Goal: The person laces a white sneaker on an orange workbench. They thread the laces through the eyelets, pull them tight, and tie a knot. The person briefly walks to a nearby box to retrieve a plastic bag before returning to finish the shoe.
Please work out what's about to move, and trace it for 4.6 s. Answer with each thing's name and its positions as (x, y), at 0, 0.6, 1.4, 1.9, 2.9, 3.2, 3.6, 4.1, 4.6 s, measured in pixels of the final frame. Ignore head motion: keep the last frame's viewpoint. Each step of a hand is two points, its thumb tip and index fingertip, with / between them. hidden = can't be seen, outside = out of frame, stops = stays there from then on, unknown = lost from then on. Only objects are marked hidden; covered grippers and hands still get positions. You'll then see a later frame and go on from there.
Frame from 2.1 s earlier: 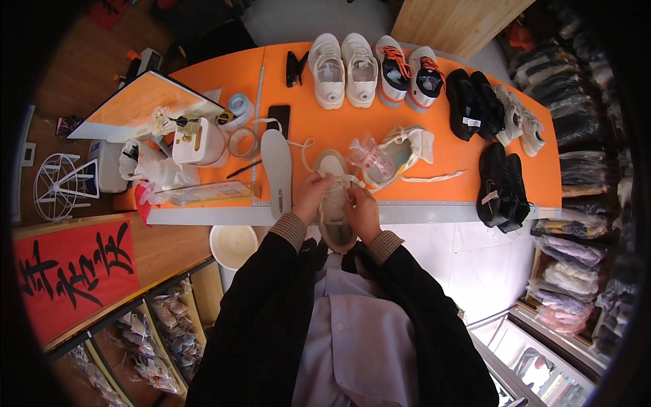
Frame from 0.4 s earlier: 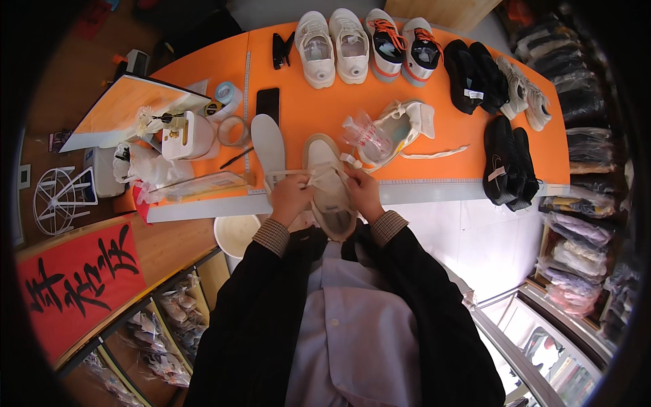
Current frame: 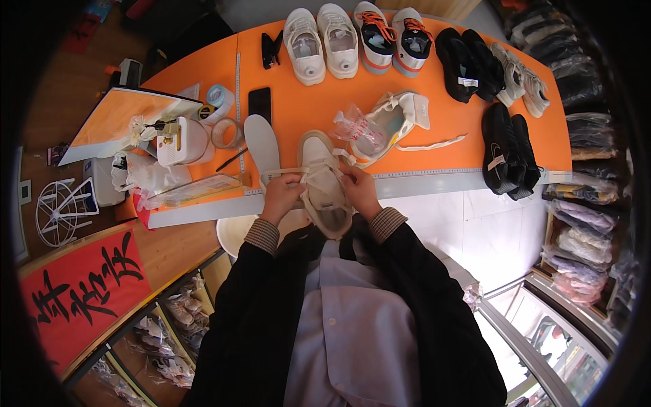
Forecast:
white sneaker with beige toe: (323, 184) (324, 198) (324, 175) stops
flat white shoelace: (308, 173) (331, 164) (323, 160) (326, 160) (333, 163) (338, 160) (340, 162) (340, 161) (345, 157)
left hand: (303, 186)/(302, 181) (323, 157)/(325, 146) (345, 177)/(350, 181) (345, 170)/(352, 173) (346, 166)/(352, 170) (356, 168)/(359, 169) (357, 166)/(356, 168) (351, 165)/(355, 168) (352, 163)/(359, 172)
right hand: (343, 177)/(341, 172) (340, 171)/(342, 154) (355, 139)/(352, 143) (367, 136)/(366, 143) (350, 165)/(349, 161) (350, 166)/(353, 163) (351, 167)/(356, 164) (348, 164)/(353, 161) (357, 159)/(360, 151)

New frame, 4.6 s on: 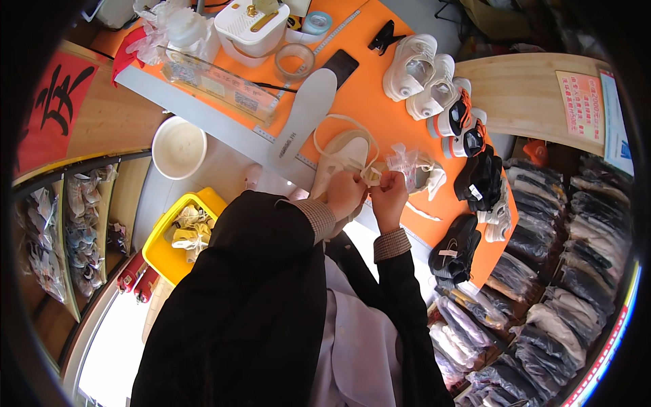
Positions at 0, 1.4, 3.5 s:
flat white shoelace: (365, 172) (359, 170) (356, 184)
left hand: (366, 180)/(364, 191) (360, 185)/(363, 188) (347, 204)/(341, 195)
right hand: (375, 182)/(383, 179) (361, 185)/(362, 184) (351, 196)/(355, 192)

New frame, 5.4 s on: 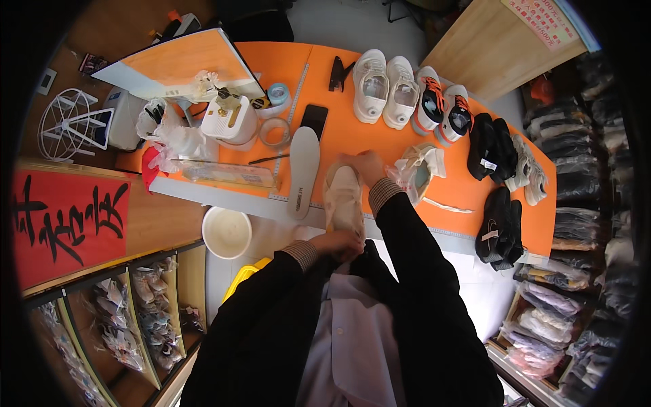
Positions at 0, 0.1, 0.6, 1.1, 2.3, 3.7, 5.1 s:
flat white shoelace: (344, 190) (347, 188) (342, 203) (319, 217) (355, 197) (359, 199) (365, 193)
left hand: (361, 248)/(355, 255) (364, 249)/(357, 254) (349, 238)/(344, 246) (144, 274)/(146, 280) (353, 213)/(353, 207) (359, 214)/(359, 208) (368, 203)/(364, 203)
right hand: (344, 158)/(352, 156) (354, 158)/(361, 153) (353, 187)/(351, 176) (359, 194)/(357, 184) (368, 209)/(368, 206) (368, 204)/(366, 197) (376, 193)/(382, 193)

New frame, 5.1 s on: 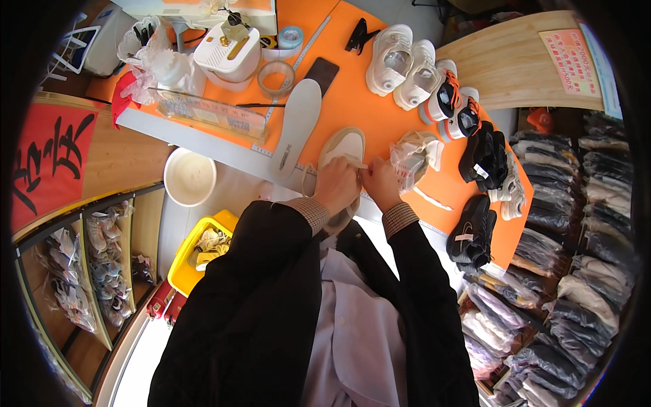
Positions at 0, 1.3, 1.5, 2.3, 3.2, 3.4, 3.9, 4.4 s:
left hand: (357, 177)/(352, 175) (350, 176)/(343, 174) (346, 177)/(343, 171) (349, 178)/(349, 171) (355, 173)/(350, 169) (354, 173)/(349, 169) (355, 172)/(349, 168) (348, 172)/(337, 169)

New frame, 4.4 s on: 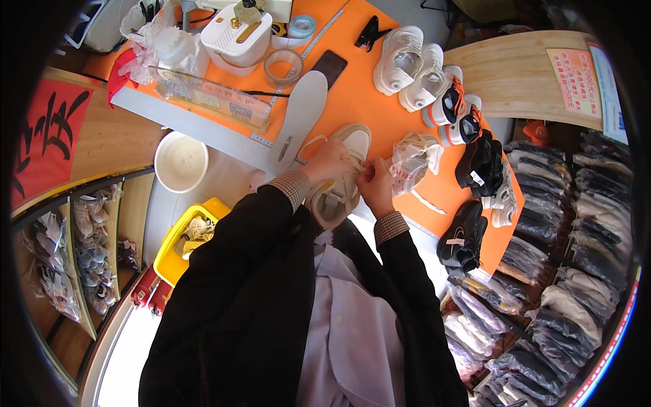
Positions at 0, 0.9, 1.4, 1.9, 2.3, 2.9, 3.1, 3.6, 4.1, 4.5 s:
white sneaker with beige toe: (340, 177) (350, 175) (372, 180) (372, 180) (372, 180) (341, 167) (339, 164) (342, 165) (351, 170) (370, 181)
flat white shoelace: (355, 163) (344, 164) (352, 169) (384, 181) (369, 170) (346, 167) (343, 163) (354, 168) (373, 170) (390, 178)
left hand: (348, 168)/(337, 164) (333, 171)/(326, 165) (326, 155)/(308, 162) (388, 171)/(398, 171) (368, 160)/(379, 151) (321, 162)/(317, 158) (316, 160)/(313, 156) (331, 157)/(330, 155) (362, 153)/(364, 148) (358, 203)/(364, 191)
right hand: (363, 174)/(367, 167) (348, 188)/(353, 183) (398, 188)/(402, 187) (364, 182)/(373, 166) (375, 173)/(374, 162) (318, 182)/(314, 169) (310, 185)/(309, 169) (315, 180)/(313, 169) (324, 180)/(327, 171) (342, 231)/(337, 221)

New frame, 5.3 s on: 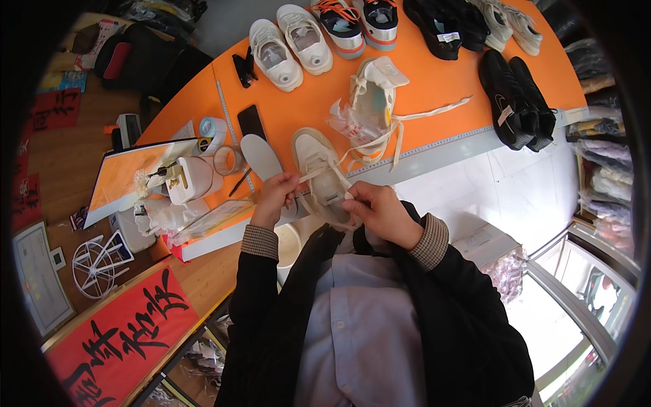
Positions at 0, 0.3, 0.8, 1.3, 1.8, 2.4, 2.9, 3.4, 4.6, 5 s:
left hand: (296, 176)/(299, 178) (293, 177)/(298, 175) (313, 193)/(315, 183) (299, 190)/(297, 188) (302, 183)/(297, 183) (301, 184)/(297, 186) (304, 185)/(299, 184) (301, 184)/(295, 183) (306, 191)/(291, 186) (320, 200)/(318, 199)
right hand: (345, 206)/(351, 206) (341, 202)/(345, 202) (312, 194)/(307, 200) (316, 192)/(313, 196) (308, 184)/(311, 187) (308, 185)/(308, 186) (307, 188)/(306, 185) (305, 187)/(304, 185) (337, 206)/(344, 205) (323, 200)/(325, 190)

